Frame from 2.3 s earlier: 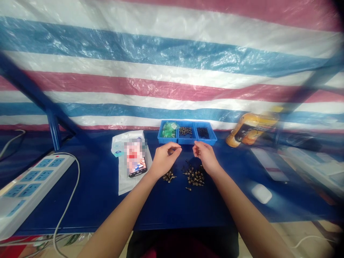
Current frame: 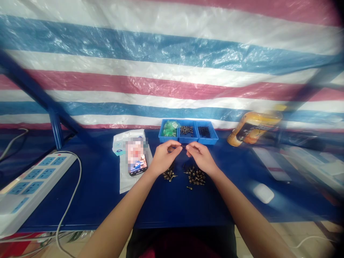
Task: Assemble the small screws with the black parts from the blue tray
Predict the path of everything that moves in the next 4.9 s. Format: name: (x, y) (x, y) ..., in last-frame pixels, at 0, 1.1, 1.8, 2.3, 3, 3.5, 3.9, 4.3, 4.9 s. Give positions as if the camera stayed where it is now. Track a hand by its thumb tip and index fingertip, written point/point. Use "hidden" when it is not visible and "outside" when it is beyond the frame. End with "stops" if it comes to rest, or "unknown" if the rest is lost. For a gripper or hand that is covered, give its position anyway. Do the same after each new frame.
small screw with black washer: hidden (181, 165) (183, 149) (183, 149) hidden hidden hidden hidden hidden
small screw with black washer: hidden hidden hidden hidden hidden (183, 164) (184, 157) (185, 151) (185, 150)
left hand: (182, 148)/(182, 147) (178, 147)/(179, 145) (182, 148)/(183, 151) (183, 151)/(183, 151) (181, 148)/(181, 147) (181, 149)/(182, 148) (181, 150)/(182, 150) (184, 152)/(186, 152) (184, 151)/(185, 148)
right hand: (187, 147)/(187, 151) (185, 165)/(181, 167) (185, 152)/(183, 150) (187, 148)/(188, 155) (197, 139)/(199, 145) (186, 163)/(183, 166) (186, 158)/(183, 159) (187, 151)/(186, 149) (187, 147)/(188, 155)

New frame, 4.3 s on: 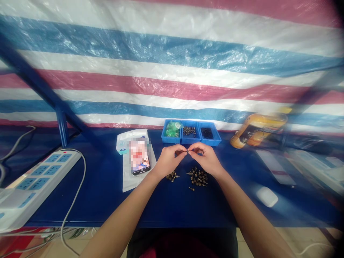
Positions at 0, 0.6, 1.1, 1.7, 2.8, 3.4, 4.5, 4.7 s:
small screw with black washer: hidden hidden hidden (187, 165) (190, 153) (189, 151) hidden hidden
left hand: (187, 152)/(189, 153) (186, 151)/(187, 148) (183, 148)/(185, 147) stops
right hand: (190, 151)/(189, 150) (190, 147)/(191, 156) (197, 144)/(196, 146) (188, 167)/(186, 167) (192, 156)/(191, 154) (191, 150)/(196, 159) (189, 168)/(190, 168) (188, 165)/(190, 167)

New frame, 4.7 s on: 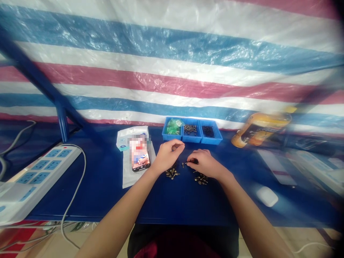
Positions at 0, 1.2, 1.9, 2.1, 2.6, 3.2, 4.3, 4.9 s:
small screw with black washer: (186, 163) (187, 148) (188, 149) (186, 149) (187, 147) stops
left hand: (184, 146)/(185, 147) (188, 148)/(189, 152) (186, 148)/(187, 152) (186, 146)/(185, 150) (187, 147)/(186, 150) (188, 150)/(188, 148) (191, 154)/(191, 150) (190, 153)/(190, 150)
right hand: (188, 163)/(190, 165) (189, 151)/(189, 147) stops

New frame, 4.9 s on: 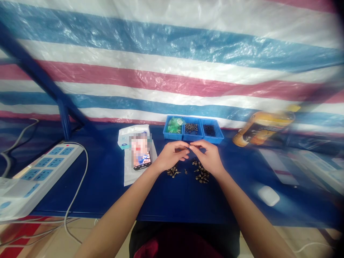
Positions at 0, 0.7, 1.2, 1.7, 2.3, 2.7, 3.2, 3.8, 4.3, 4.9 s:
small screw with black washer: (186, 171) (186, 171) (186, 171) (186, 171) (186, 171) (186, 171) (186, 171) (185, 160) (187, 150) (187, 149)
left hand: (191, 152)/(191, 149) (189, 150)/(189, 148) (189, 149)/(189, 148) (187, 148)/(186, 142) (189, 152)/(188, 144) (187, 147)/(188, 143) (186, 147)/(187, 144) (186, 147)/(187, 144) (186, 147)/(187, 145) (188, 150)/(189, 146)
right hand: (192, 147)/(190, 145) (196, 141)/(195, 147) (200, 138)/(199, 138) (188, 152)/(184, 147) (189, 152)/(184, 153) (196, 143)/(197, 139) (185, 179)/(184, 169) (185, 160)/(185, 161) (190, 152)/(186, 151) (189, 152)/(185, 151)

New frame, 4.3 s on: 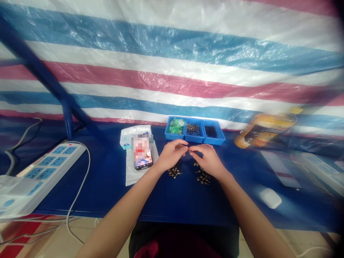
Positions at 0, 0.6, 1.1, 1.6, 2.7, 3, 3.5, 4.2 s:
small screw with black washer: hidden hidden hidden hidden (191, 162) (191, 161) (192, 151) hidden
right hand: (191, 153)/(188, 152) (190, 153)/(187, 151) (190, 153)/(188, 153) (194, 148)/(202, 159) (194, 162)/(190, 163) (193, 160)/(191, 163) (195, 150)/(194, 151) (199, 159)/(198, 158)

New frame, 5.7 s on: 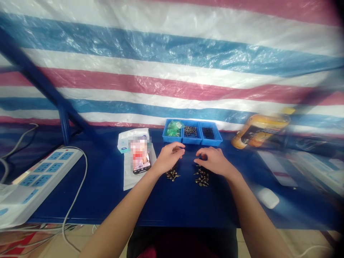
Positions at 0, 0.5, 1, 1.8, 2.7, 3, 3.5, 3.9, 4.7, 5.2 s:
small screw with black washer: (195, 159) (192, 153) (187, 155) hidden hidden hidden hidden hidden hidden hidden
small screw with black washer: hidden hidden hidden hidden (197, 163) (194, 155) (189, 151) (188, 152) hidden hidden
right hand: (196, 161)/(197, 159) (192, 155)/(191, 153) (189, 156)/(187, 155) (195, 146)/(196, 140) (199, 163)/(198, 164) (198, 154)/(193, 156) (191, 151)/(188, 150) (191, 153)/(187, 151) (194, 148)/(194, 142) (206, 160)/(201, 160)

